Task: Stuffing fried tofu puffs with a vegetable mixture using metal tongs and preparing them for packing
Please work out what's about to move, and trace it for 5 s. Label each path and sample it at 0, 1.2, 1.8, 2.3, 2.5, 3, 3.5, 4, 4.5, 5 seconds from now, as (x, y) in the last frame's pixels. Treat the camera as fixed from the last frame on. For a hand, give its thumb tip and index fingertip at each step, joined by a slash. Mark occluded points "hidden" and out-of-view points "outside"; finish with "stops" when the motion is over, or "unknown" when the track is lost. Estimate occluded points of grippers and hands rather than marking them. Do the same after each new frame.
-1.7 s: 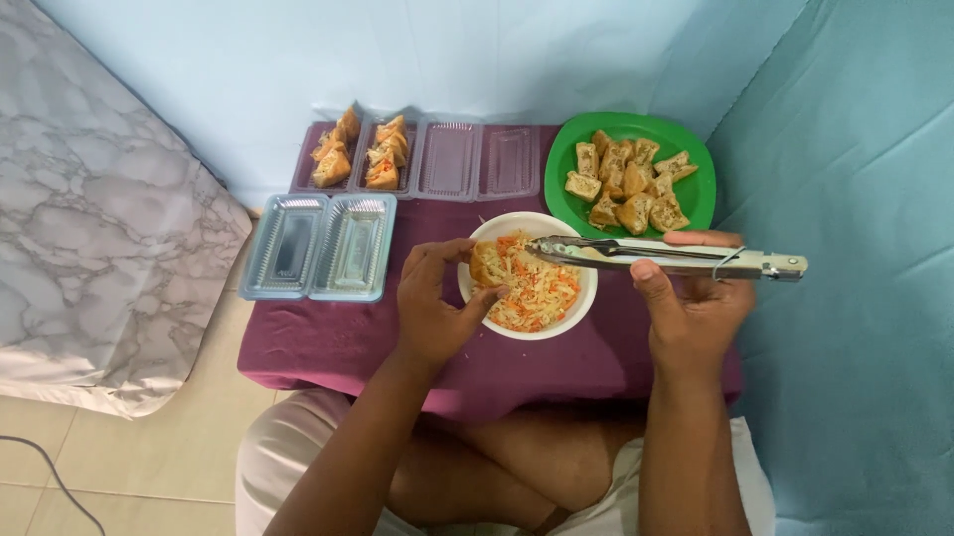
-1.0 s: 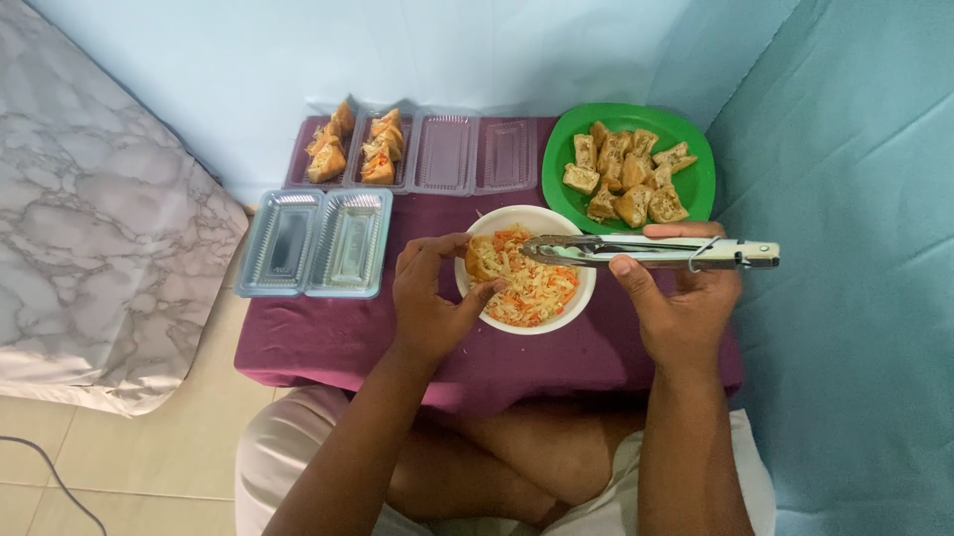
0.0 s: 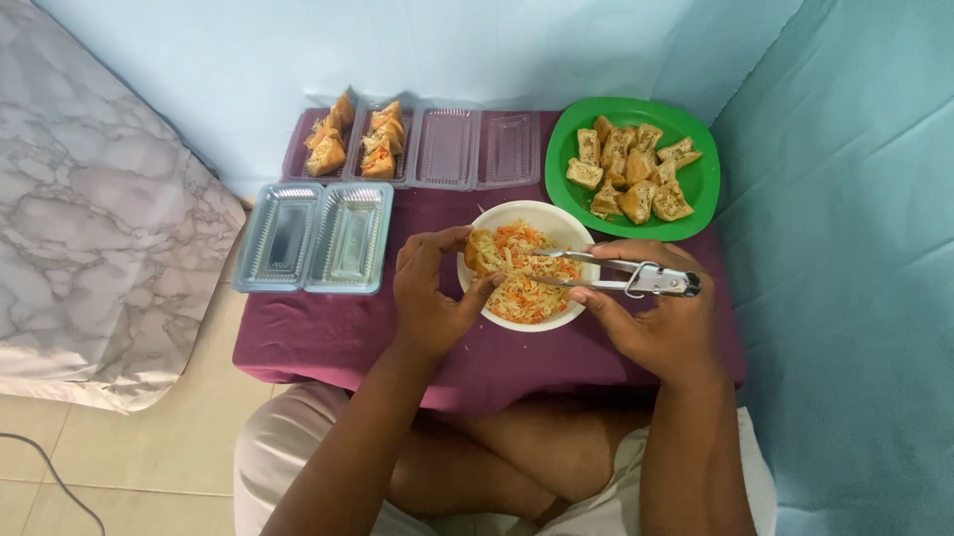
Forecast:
metal tongs: (614, 272) (615, 262) (576, 298) (627, 271) (600, 267) (615, 252) (601, 254) (654, 254) (629, 259) (574, 306)
right hand: (569, 284)/(592, 259) (582, 270)/(629, 251) (543, 291)/(573, 284) (583, 281)/(621, 259) (561, 287)/(594, 256) (581, 257)/(614, 239) (562, 261)/(594, 240) (626, 247)/(667, 240) (590, 262)/(636, 243) (543, 297)/(572, 293)

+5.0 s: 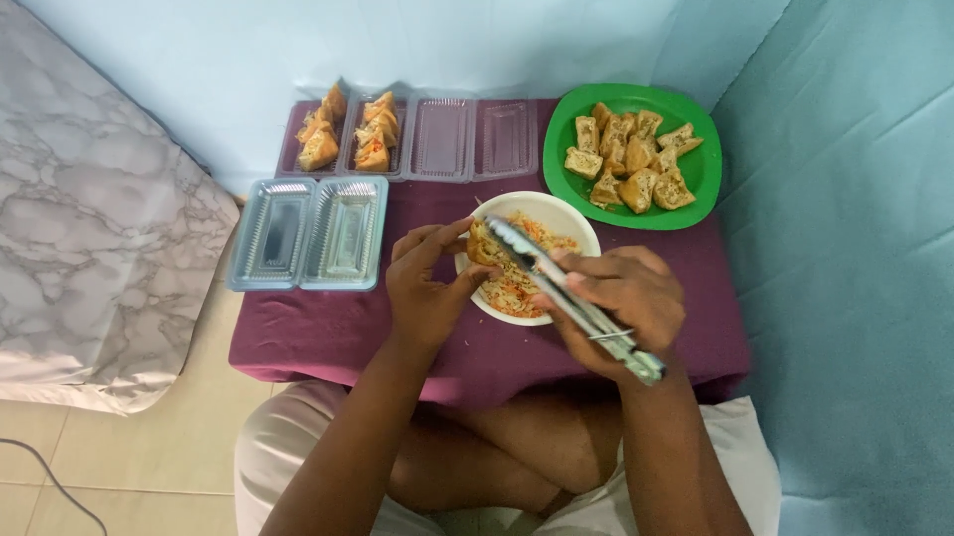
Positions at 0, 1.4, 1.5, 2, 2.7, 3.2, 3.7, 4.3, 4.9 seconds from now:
metal tongs: (571, 298) (618, 298) (600, 294) (645, 289) (625, 272) (584, 258) (597, 250) (625, 272) (645, 276)
right hand: (539, 289)/(569, 285) (576, 295)/(620, 286) (568, 284)/(589, 271) (597, 298)/(635, 270) (585, 285)/(602, 256) (552, 270)/(568, 245) (563, 260)/(583, 244) (578, 264)/(601, 250) (600, 295)/(618, 265)

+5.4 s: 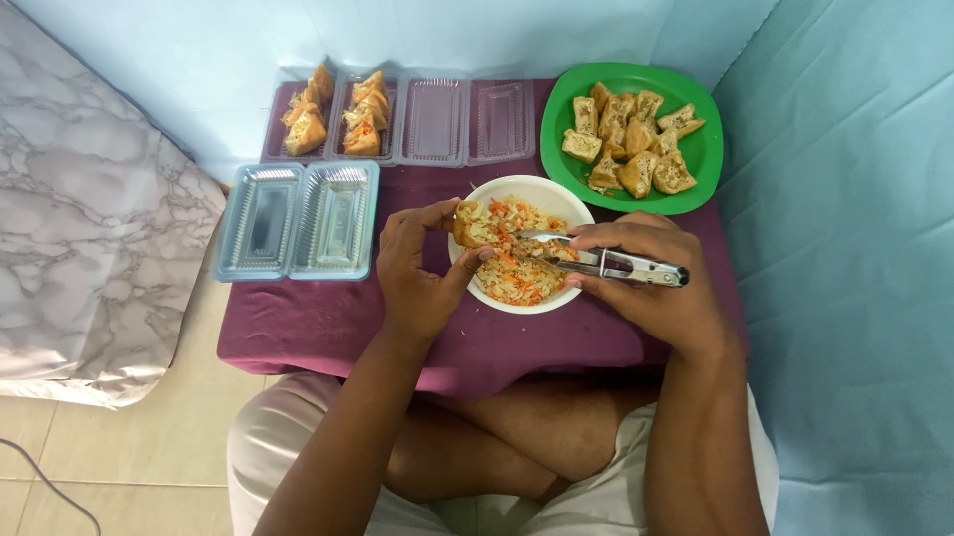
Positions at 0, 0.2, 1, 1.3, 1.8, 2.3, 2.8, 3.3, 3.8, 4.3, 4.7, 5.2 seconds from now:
metal tongs: (599, 259) (592, 263) (581, 253) (635, 232) (624, 243) (639, 253) (558, 294) (594, 301) (624, 272) (607, 255) (653, 236) (624, 233)
left hand: (492, 247)/(457, 202) (492, 248)/(457, 203) (490, 247)/(456, 201) (495, 250)/(460, 202) (507, 260)/(472, 214) (503, 258)/(470, 213) (499, 254)/(469, 215) (502, 253)/(471, 206) (497, 245)/(460, 194) (495, 246)/(461, 199) (499, 251)/(464, 205) (498, 253)/(465, 208)
right hand: (573, 280)/(581, 248) (563, 274)/(568, 246) (551, 262)/(560, 243) (589, 246)/(617, 219) (587, 248)/(628, 232) (588, 256)/(639, 233) (541, 286)/(541, 295) (567, 293)/(566, 294) (584, 281)/(602, 261) (568, 262)/(584, 245) (619, 237)/(655, 226) (591, 233)/(626, 215)

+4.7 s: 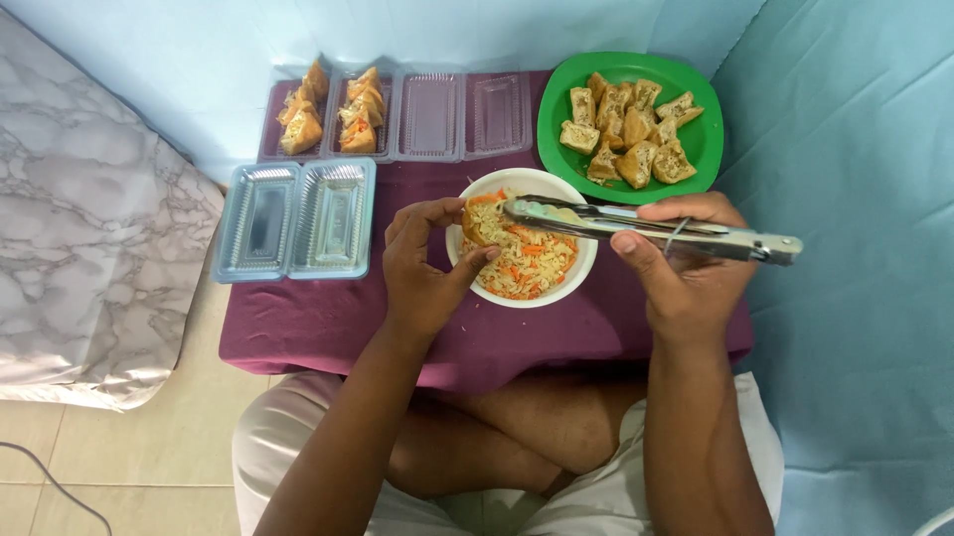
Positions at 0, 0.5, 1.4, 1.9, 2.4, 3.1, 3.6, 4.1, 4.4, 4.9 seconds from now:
metal tongs: (651, 229) (621, 227) (569, 299) (590, 287) (591, 284) (622, 265) (579, 256) (675, 213) (663, 221) (601, 244)
fried tofu puff: (480, 223) (478, 224) (476, 223) (482, 222) (477, 232) (470, 223) (465, 220) (459, 218) (466, 218) (472, 226)
left hand: (497, 248)/(460, 203) (495, 250)/(461, 206) (489, 248)/(462, 210) (492, 245)/(466, 211) (500, 254)/(472, 196) (495, 247)/(461, 193) (496, 249)/(449, 193) (490, 245)/(433, 182) (488, 242)/(444, 185) (500, 250)/(459, 196)
right hand: (617, 231)/(653, 219) (588, 228)/(624, 210) (570, 265)/(589, 252) (556, 278)/(563, 275) (562, 283)/(565, 279) (580, 266)/(596, 250) (551, 257)/(560, 247) (651, 212)/(680, 198) (641, 220)/(670, 205) (568, 248)/(595, 230)

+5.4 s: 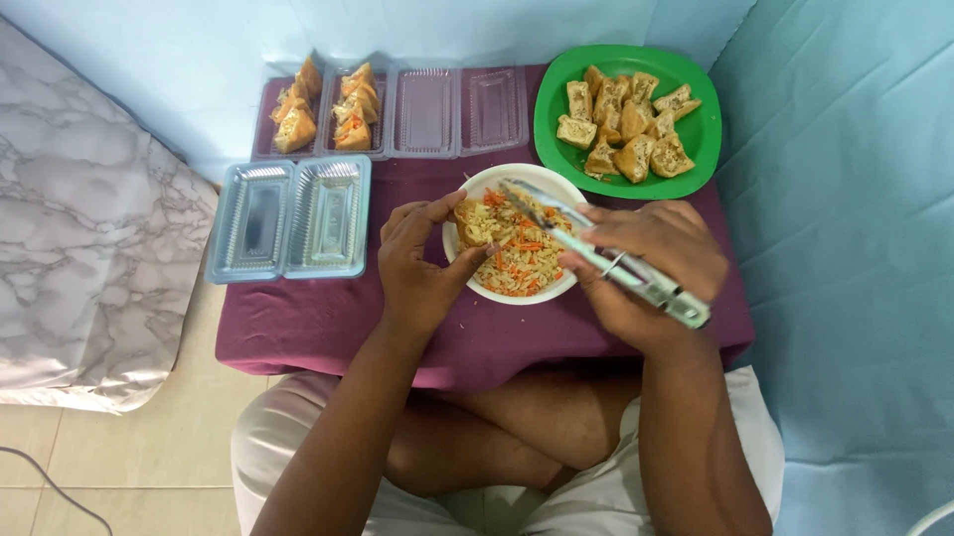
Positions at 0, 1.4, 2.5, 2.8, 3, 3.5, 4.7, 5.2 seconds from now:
metal tongs: (602, 256) (612, 281) (631, 254) (645, 249) (643, 256) (572, 259) (638, 250) (596, 263)
right hand: (559, 252)/(585, 245) (572, 279)/(580, 271) (582, 265)/(609, 242) (588, 257)/(620, 233) (585, 265)/(614, 244) (541, 265)/(550, 250) (582, 248)/(613, 242) (562, 258)/(566, 255)

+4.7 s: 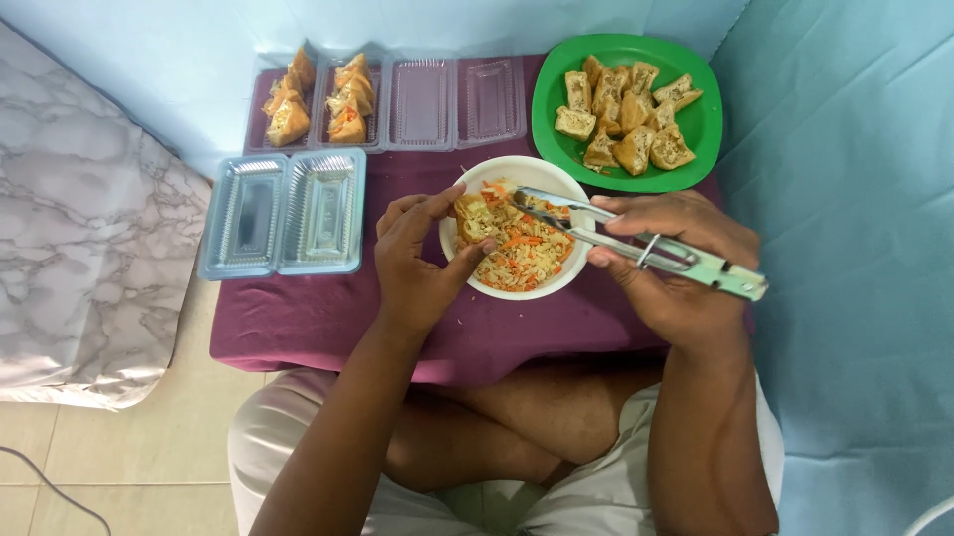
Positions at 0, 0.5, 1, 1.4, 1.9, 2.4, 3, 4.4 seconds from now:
metal tongs: (638, 244) (595, 257) (585, 256) (601, 267) (644, 229) (607, 206) (613, 199) (598, 198)
right hand: (581, 243)/(613, 236) (561, 253)/(565, 249) (575, 249)/(564, 258) (567, 281)/(573, 250) (598, 230)/(633, 214) (606, 191)/(620, 193) (615, 185)/(625, 192) (605, 182)/(611, 197)

